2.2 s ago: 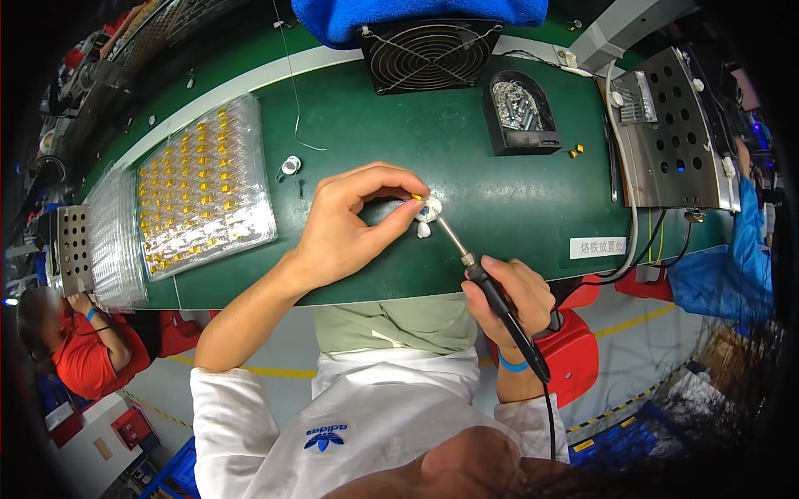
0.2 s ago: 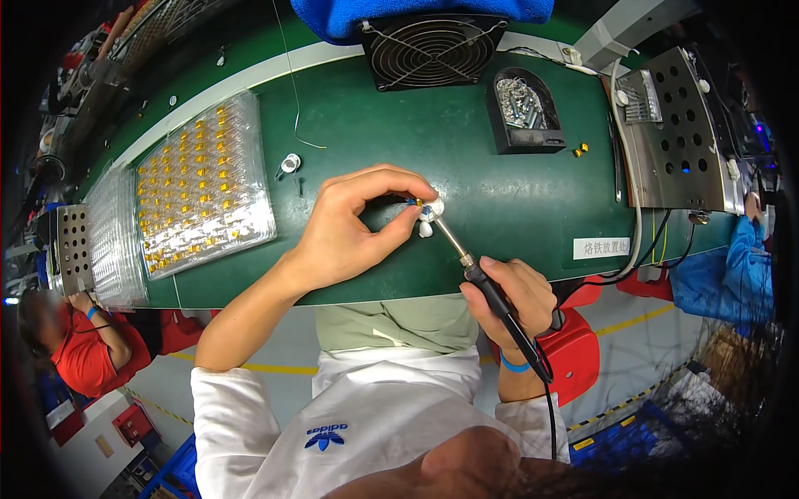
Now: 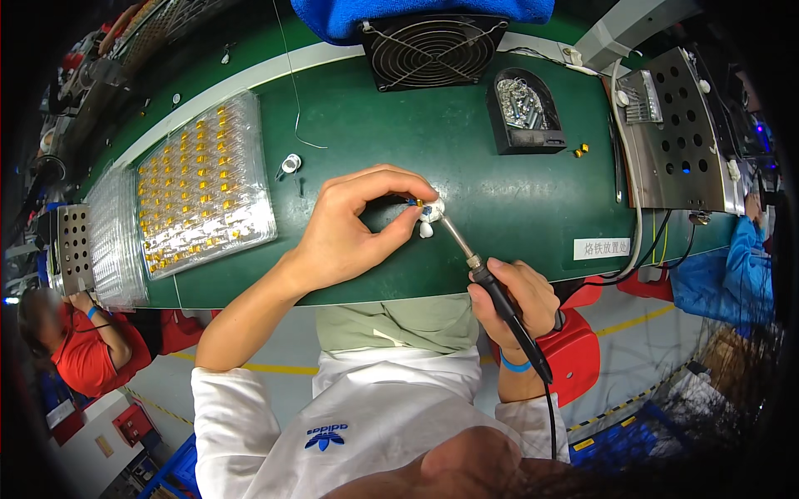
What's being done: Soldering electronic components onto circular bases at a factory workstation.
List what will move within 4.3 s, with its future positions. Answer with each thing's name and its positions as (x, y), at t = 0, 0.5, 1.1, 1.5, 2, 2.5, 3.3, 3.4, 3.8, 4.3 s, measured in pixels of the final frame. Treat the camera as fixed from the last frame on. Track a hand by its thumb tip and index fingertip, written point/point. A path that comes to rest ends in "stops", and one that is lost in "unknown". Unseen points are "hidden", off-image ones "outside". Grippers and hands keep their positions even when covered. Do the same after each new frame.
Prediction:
black-handled soldering iron: (487, 283) (552, 189) (497, 235) (504, 232) (494, 232) (455, 224) (486, 227) (483, 230) (496, 244) (495, 284)
white earpiece with blue circuit board: (426, 222) (343, 196) (230, 142) (175, 119) (129, 101) stops
small yellow button battery: (418, 202) (302, 193) (200, 145) (159, 127) (126, 113) stops
white earpiece with blue circuit board: hidden hidden hidden (204, 72) (410, 202) (405, 218) (413, 215) stops
small yellow button battery: hidden hidden hidden hidden hidden hidden hidden (150, 203) (204, 168) (410, 179)
left hand: (410, 213)/(426, 193) (337, 180)/(347, 160) (197, 91)/(203, 76) (202, 80)/(203, 70) (399, 202)/(404, 188) (395, 230)/(404, 218) (144, 218)/(143, 202) (145, 216)/(144, 202) (194, 184)/(194, 170) (396, 190)/(410, 174)
right hand: (469, 285)/(492, 259) (535, 196)/(551, 163) (470, 230)/(495, 200) (469, 230)/(479, 203) (466, 231)/(466, 221) (438, 231)/(431, 223) (456, 231)/(454, 219) (456, 233)/(455, 221) (465, 241)/(470, 222) (475, 296)/(499, 247)

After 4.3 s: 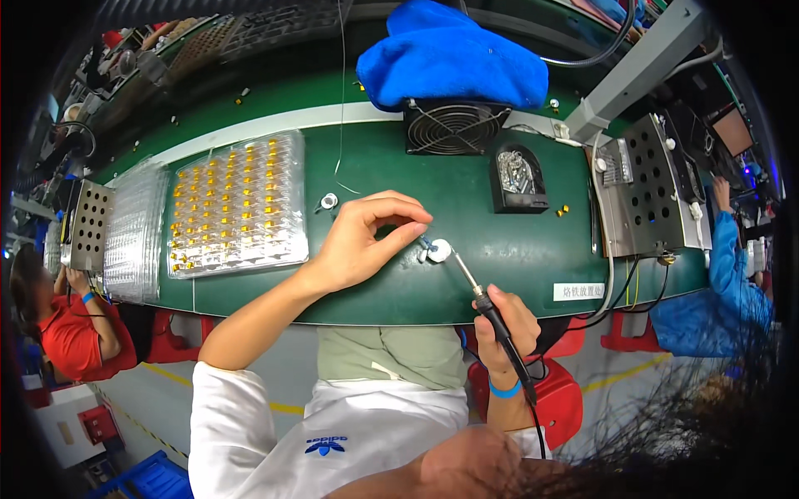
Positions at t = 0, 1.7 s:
small yellow button battery: (428, 225) (435, 241)
left hand: (416, 232)/(428, 221) (423, 244)/(433, 237)

